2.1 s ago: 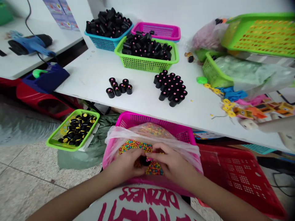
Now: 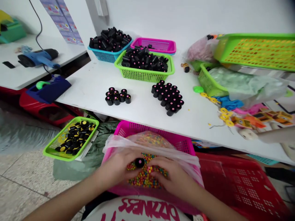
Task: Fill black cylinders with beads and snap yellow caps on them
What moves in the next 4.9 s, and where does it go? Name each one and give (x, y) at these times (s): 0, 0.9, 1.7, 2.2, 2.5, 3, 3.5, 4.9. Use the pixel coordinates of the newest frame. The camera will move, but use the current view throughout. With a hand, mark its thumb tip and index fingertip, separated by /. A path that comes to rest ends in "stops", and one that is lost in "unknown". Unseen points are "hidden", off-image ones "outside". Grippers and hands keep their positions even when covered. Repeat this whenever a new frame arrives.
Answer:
black cylinder with pink dot: (139, 163) (119, 126) (115, 102) (115, 102) (115, 102) (115, 102) (115, 102) hidden
black cylinder with pink dot: hidden (171, 111) (171, 111) (163, 125) (143, 167) (141, 170) (108, 111) (112, 102)
left hand: (138, 169)/(145, 159) (121, 131)/(118, 116) (168, 119)/(165, 109) (164, 131)/(164, 126) (142, 176)/(147, 163) (146, 182)/(146, 168) (113, 113)/(108, 110) (140, 173)/(146, 165)
right hand: (154, 172)/(147, 167) (177, 177)/(166, 175) (156, 178)/(150, 177) (159, 177)/(146, 173) (155, 175)/(148, 172) (151, 176)/(140, 170) (171, 174)/(159, 169) (156, 172)/(147, 166)

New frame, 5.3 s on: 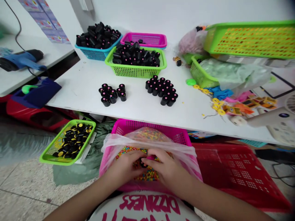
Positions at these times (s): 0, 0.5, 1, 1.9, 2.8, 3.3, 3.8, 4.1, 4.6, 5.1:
black cylinder with pink dot: (143, 163) (127, 137) (105, 99) (106, 100) (106, 100) hidden hidden hidden hidden hidden
black cylinder with pink dot: hidden (164, 100) (164, 100) (147, 142) (111, 116) (109, 108) (107, 101) stops
black cylinder with pink dot: hidden hidden hidden hidden hidden hidden (152, 90) (149, 108) (139, 136) (139, 166)
black cylinder with pink dot: hidden hidden hidden hidden hidden hidden hidden (147, 101) (150, 109) (150, 109)
left hand: (143, 170)/(148, 158) (128, 142)/(130, 133) (111, 104)/(99, 95) (148, 147)/(153, 138) (114, 121)/(113, 112) (119, 90)/(109, 79) (157, 98)/(152, 76) (157, 114)/(151, 93) (140, 142)/(144, 130) (142, 177)/(146, 163)
right hand: (152, 165)/(141, 161) (172, 166)/(163, 166) (158, 173)/(146, 169) (158, 163)/(152, 157) (169, 163)/(165, 168) (156, 171)/(147, 166) (155, 169)/(148, 168) (156, 169)/(150, 168) (155, 172)/(147, 166) (151, 167)/(138, 167)

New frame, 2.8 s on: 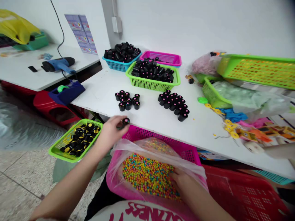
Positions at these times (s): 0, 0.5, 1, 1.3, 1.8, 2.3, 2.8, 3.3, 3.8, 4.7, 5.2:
black cylinder with pink dot: (125, 122) (124, 114) (123, 107) (123, 107) (123, 107) (123, 107) (123, 107) hidden hidden hidden hidden
black cylinder with pink dot: hidden hidden (165, 103) (161, 120) (150, 146) (145, 177) (144, 167) (121, 108) (123, 107) (123, 107) hidden
black cylinder with pink dot: hidden hidden hidden (160, 113) (162, 121) (162, 121) (162, 121) (162, 121) (162, 120) (148, 176) (120, 111)
left hand: (128, 126)/(128, 119) (136, 100)/(131, 90) (169, 112)/(166, 91) (168, 127)/(164, 106) (150, 152)/(155, 140) (147, 189)/(152, 175) (144, 173)/(150, 162) (125, 113)/(115, 98) (164, 125)/(165, 118) (148, 185)/(152, 178) (124, 113)/(115, 103)
right hand: (175, 180)/(170, 185) (161, 186)/(151, 178) (159, 184)/(153, 181) (161, 184)/(154, 182) (159, 186)/(152, 179) (158, 180)/(145, 177) (169, 176)/(159, 173) (165, 182)/(153, 179) (161, 186)/(152, 184) (163, 178)/(149, 173) (171, 184)/(162, 180)

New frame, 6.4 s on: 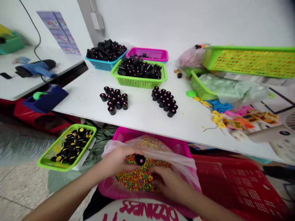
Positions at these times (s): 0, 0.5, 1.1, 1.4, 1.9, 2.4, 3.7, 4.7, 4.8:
black cylinder with pink dot: (140, 160) (139, 179) (105, 119) (109, 112) (111, 113) (111, 113) hidden hidden hidden
black cylinder with pink dot: hidden hidden hidden hidden hidden (151, 156) (105, 111) (108, 109) (108, 109)
black cylinder with pink dot: hidden hidden hidden hidden hidden hidden (168, 107) (164, 123) (156, 142)
left hand: (140, 168)/(145, 158) (140, 188)/(144, 175) (110, 124)/(104, 114) (117, 114)/(101, 96) (173, 116)/(174, 112) (150, 160)/(157, 155) (112, 112)/(96, 102) (166, 129)/(167, 122) (159, 148)/(159, 137)
right hand: (156, 183)/(149, 178) (155, 186)/(137, 176) (170, 179)/(160, 176) (157, 179)/(148, 175) (149, 186)/(144, 181) (156, 183)/(147, 177) (160, 176)/(155, 177) (150, 182)/(141, 175) (152, 182)/(143, 175)

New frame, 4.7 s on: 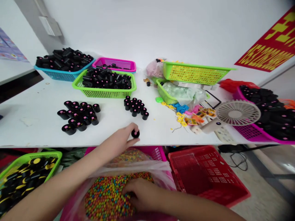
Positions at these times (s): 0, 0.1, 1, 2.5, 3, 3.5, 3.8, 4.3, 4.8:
black cylinder with pink dot: (136, 133) (129, 156) (120, 197) hidden hidden hidden hidden hidden hidden
black cylinder with pink dot: hidden hidden hidden hidden hidden (133, 121) (129, 131) (118, 206) (116, 202)
small pink scoop: hidden hidden hidden hidden hidden hidden hidden (129, 202) (137, 194)
left hand: (138, 139)/(138, 132) (132, 163)/(131, 150) (122, 208)/(127, 193) (129, 93)/(127, 93) (132, 96)/(132, 99) (136, 123)/(134, 117) (132, 137)/(131, 126) (118, 218)/(123, 203) (117, 214)/(122, 194)
right hand: (130, 203)/(120, 199) (132, 202)/(121, 198) (130, 204)/(118, 199) (132, 206)/(126, 203) (129, 203)/(123, 203) (131, 208)/(125, 204) (133, 208)/(125, 205) (134, 202)/(121, 203) (148, 197)/(133, 194)

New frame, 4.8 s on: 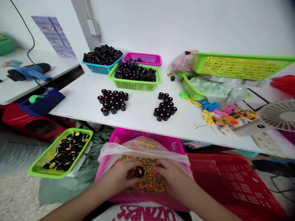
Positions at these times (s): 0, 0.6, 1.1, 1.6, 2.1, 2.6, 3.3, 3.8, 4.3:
black cylinder with pink dot: (139, 172) (129, 114) stops
black cylinder with pink dot: (157, 112) (157, 112) (156, 112) (141, 174) (141, 171) (133, 148) (124, 115) stops
black cylinder with pink dot: (160, 117) (160, 117) (160, 117) (160, 117) (160, 117) (160, 117) (160, 117) (150, 143) (141, 172)
small pink scoop: (156, 173) hidden hidden hidden (153, 168) hidden hidden (150, 173) hidden
left hand: (139, 180)/(144, 168) (131, 117)/(128, 108) (157, 115)/(159, 110) (141, 183)/(142, 175) (141, 180)/(145, 169) (136, 153)/(136, 144) (162, 124)/(159, 112) (152, 150)/(152, 141) (142, 182)/(146, 171)
right hand: (166, 178)/(152, 172) (157, 177)/(149, 175) (152, 180)/(142, 181) (152, 173)/(140, 167) (158, 178)/(141, 171) (170, 176)/(154, 170) (154, 181)/(144, 179) (154, 178)/(145, 174) (149, 177)/(138, 170)

